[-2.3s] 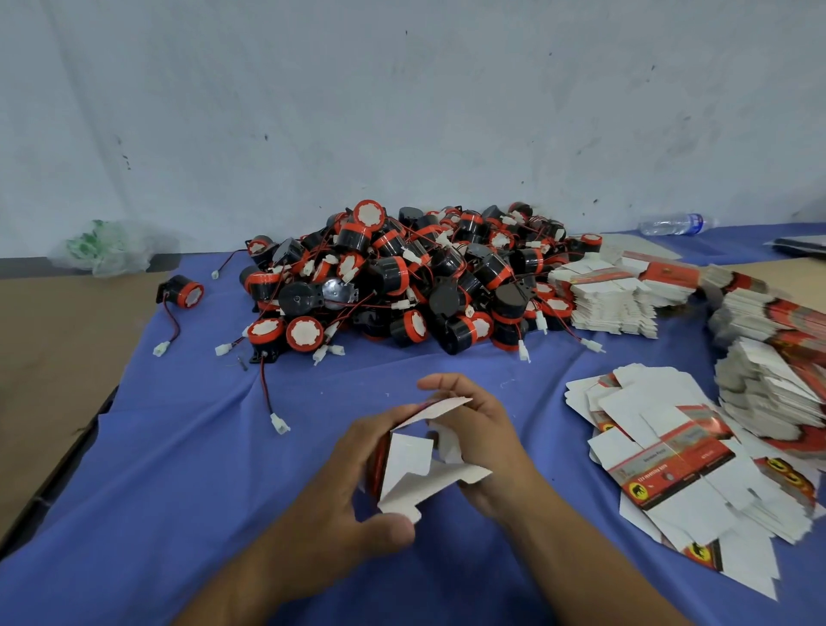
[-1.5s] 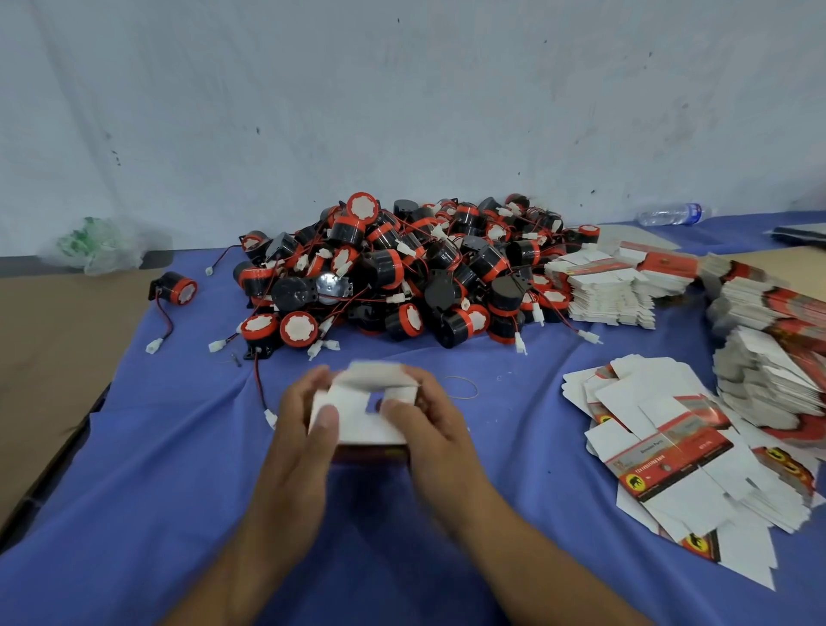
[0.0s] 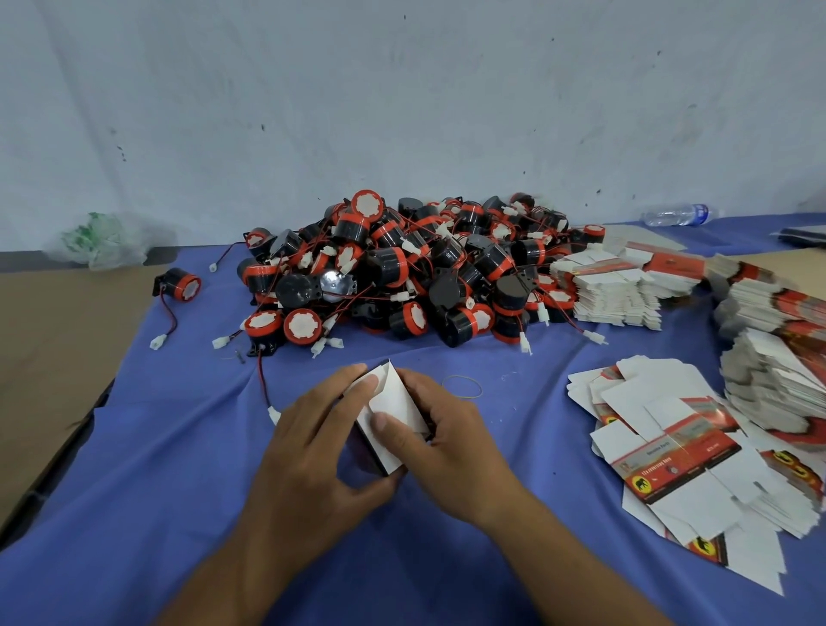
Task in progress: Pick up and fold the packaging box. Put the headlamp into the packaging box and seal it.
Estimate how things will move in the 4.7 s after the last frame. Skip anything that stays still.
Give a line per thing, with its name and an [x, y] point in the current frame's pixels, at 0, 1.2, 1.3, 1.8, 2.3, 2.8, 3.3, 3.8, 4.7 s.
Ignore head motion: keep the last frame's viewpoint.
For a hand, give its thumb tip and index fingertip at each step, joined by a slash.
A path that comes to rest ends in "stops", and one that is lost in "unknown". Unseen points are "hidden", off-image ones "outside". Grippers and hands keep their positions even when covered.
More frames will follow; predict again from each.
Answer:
red and white packaging box: [387, 417] [386, 418] [387, 419] [382, 432] [386, 423] [396, 441] [386, 436] [382, 435] [396, 430]
black and red headlamp: [466, 323] [466, 323] [466, 323] [466, 323] [466, 323] [466, 320] [452, 318] [417, 398] [399, 439]
left hand: [394, 451]/[369, 381] [397, 455]/[361, 371] [400, 457]/[366, 373] [384, 449]/[364, 405] [383, 450]/[372, 412] [391, 469]/[382, 416] [387, 469]/[370, 409] [387, 469]/[375, 410] [380, 436]/[390, 443]
right hand: [376, 413]/[374, 374] [394, 393]/[379, 357] [392, 396]/[382, 355] [386, 456]/[371, 392] [392, 435]/[416, 412] [442, 344]/[468, 327] [458, 322]/[455, 319] [426, 433]/[421, 392] [358, 454]/[340, 396]

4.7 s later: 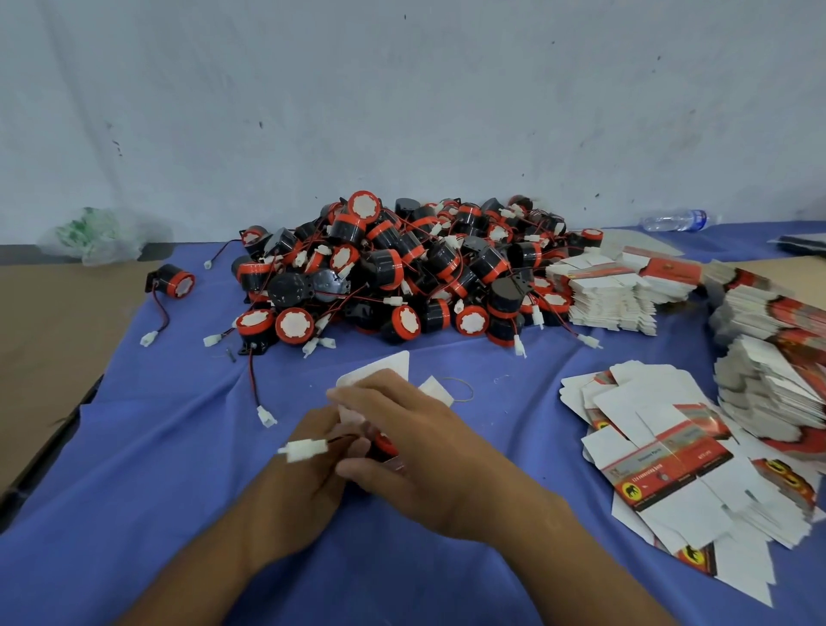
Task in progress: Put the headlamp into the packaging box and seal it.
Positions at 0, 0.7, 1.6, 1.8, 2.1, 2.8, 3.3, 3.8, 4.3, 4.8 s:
black and red headlamp: [383, 443] [385, 430] [381, 439] [383, 444] [384, 419] [390, 402] [393, 409] [395, 415] [382, 421] hidden
left hand: [366, 438]/[377, 445] [380, 457]/[359, 405] [371, 455]/[363, 400] [371, 457]/[363, 411] [372, 457]/[360, 420] [372, 457]/[346, 390] [374, 438]/[361, 390] [361, 426]/[366, 414] [369, 429]/[367, 416] [365, 436]/[379, 404]
right hand: [343, 457]/[326, 397] [384, 411]/[374, 408] [368, 439]/[361, 434] [374, 443]/[376, 446] [376, 444]/[385, 465] [359, 429]/[359, 426] [376, 415]/[376, 437] [415, 381]/[402, 391] [392, 421]/[406, 367] [382, 437]/[372, 412]

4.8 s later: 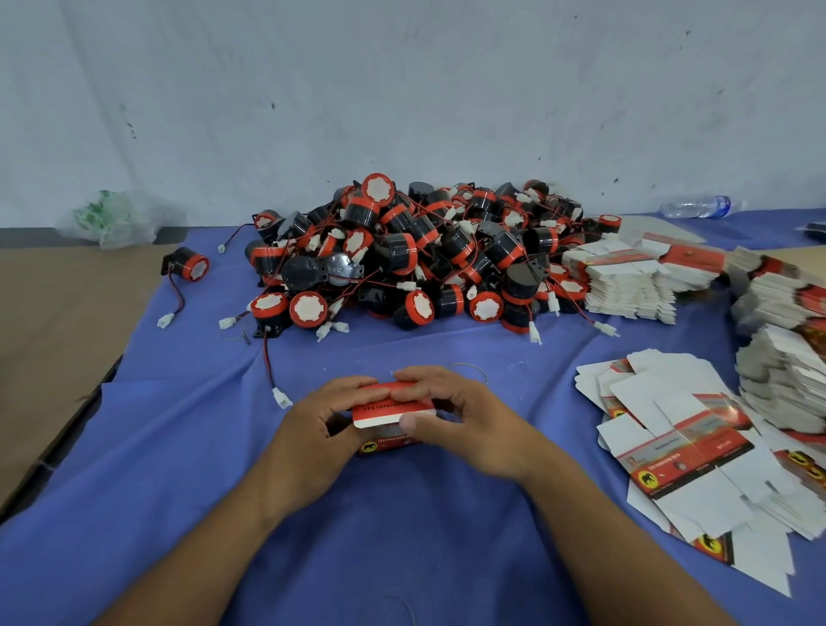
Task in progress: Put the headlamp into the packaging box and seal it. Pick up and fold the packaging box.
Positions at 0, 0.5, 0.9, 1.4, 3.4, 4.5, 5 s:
red and white packaging box: [685, 456] [685, 456] [685, 456] [685, 456] [685, 456] [332, 370] [351, 371]
left hand: [381, 418]/[394, 387] [372, 418]/[383, 383] [365, 414]/[383, 381] [376, 438]/[381, 400] [392, 443]/[397, 449] [317, 387]/[328, 366] [355, 398]/[337, 333]
right hand: [398, 419]/[388, 395] [399, 412]/[391, 385] [403, 401]/[391, 383] [394, 431]/[378, 396] [694, 496]/[716, 427] [357, 400]/[383, 315] [351, 404]/[336, 360]

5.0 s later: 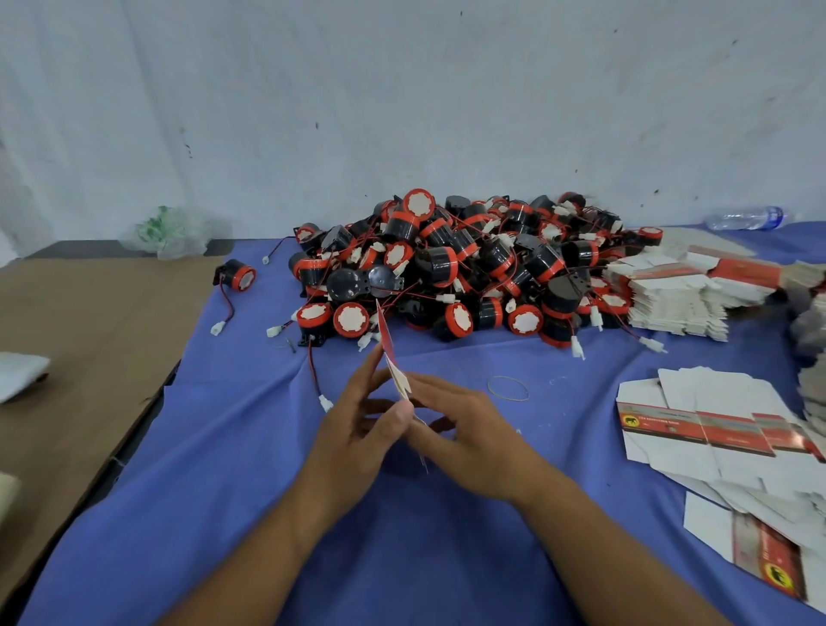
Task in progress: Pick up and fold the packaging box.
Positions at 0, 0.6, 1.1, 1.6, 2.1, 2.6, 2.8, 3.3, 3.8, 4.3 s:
red and white packaging box: [398, 381] [379, 375] [399, 390] [418, 426] [425, 419] [417, 411] [426, 405] [396, 416] [414, 437] [376, 386]
left hand: [407, 408]/[387, 344] [376, 403]/[373, 336] [367, 409]/[364, 340] [394, 429]/[415, 372] [424, 409]/[433, 390] [410, 408]/[422, 386] [428, 421]/[424, 380] [356, 370]/[391, 368] [390, 430]/[418, 400] [362, 387]/[352, 368]
right hand: [401, 414]/[385, 370] [405, 406]/[380, 391] [444, 372]/[443, 374] [428, 387]/[424, 374] [426, 386]/[403, 381] [436, 387]/[416, 380] [446, 372]/[433, 379] [422, 375]/[389, 381] [438, 426]/[397, 396] [396, 398]/[403, 353]

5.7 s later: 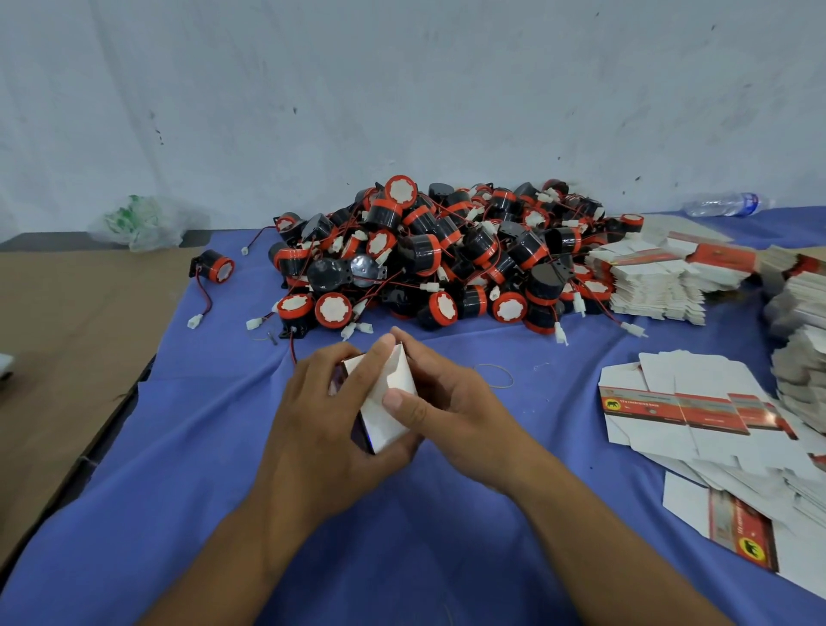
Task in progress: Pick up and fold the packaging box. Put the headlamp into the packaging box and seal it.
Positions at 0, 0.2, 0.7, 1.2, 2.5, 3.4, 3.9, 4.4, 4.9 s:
red and white packaging box: [383, 396] [386, 399] [376, 398] [379, 399] [402, 395] [416, 418] [415, 425] [430, 395] [427, 400]
black and red headlamp: [439, 308] [439, 308] [439, 308] [439, 308] [439, 308] [515, 309] [433, 393] hidden hidden
left hand: [413, 422]/[381, 337] [407, 421]/[382, 340] [406, 417]/[367, 339] [417, 415]/[364, 340] [398, 425]/[368, 412] [409, 446]/[394, 395] [415, 438]/[414, 401] [392, 437]/[399, 426] [376, 440]/[387, 432]
right hand: [386, 394]/[392, 331] [380, 395]/[390, 325] [381, 386]/[390, 323] [385, 383]/[381, 328] [445, 311]/[458, 309] [518, 323]/[514, 278] [441, 410]/[413, 408] [363, 407]/[355, 359] [349, 447]/[334, 438]

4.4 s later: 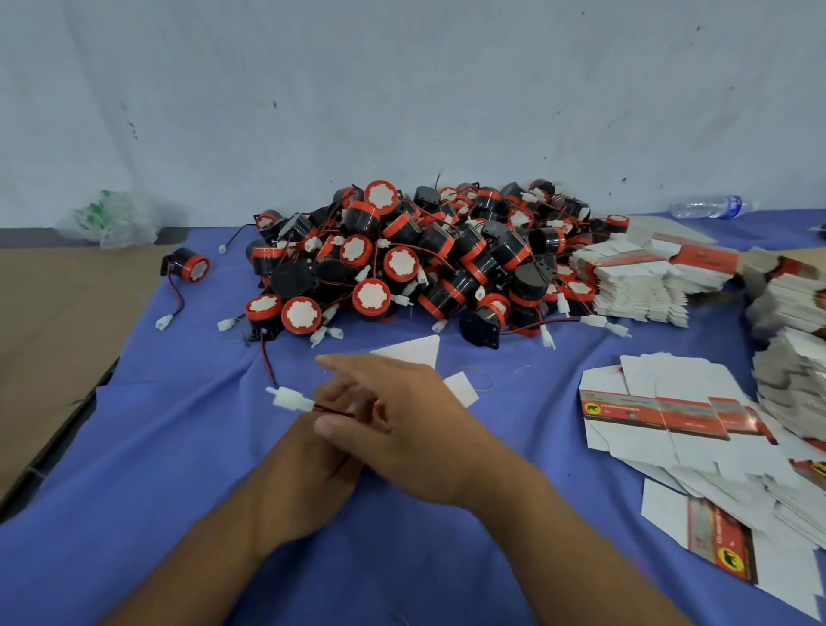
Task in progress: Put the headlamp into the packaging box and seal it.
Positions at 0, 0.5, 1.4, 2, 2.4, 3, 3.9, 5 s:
red and white packaging box: [403, 400] [400, 405] [386, 436] [382, 435] [381, 437] [381, 433] [396, 423] [396, 430]
black and red headlamp: hidden hidden [379, 428] hidden hidden hidden [400, 419] hidden
left hand: [362, 444]/[370, 432] [345, 447]/[359, 438] [360, 406]/[358, 383] [358, 407]/[359, 403] [355, 423]/[379, 414] [374, 422]/[346, 385] [378, 420]/[363, 382] [371, 431]/[392, 400]
right hand: [323, 415]/[318, 363] [310, 457]/[294, 447] [380, 425]/[374, 424] [362, 429]/[367, 434] [374, 434]/[391, 452] [377, 406]/[381, 421] [403, 411]/[417, 390] [405, 418]/[382, 399]

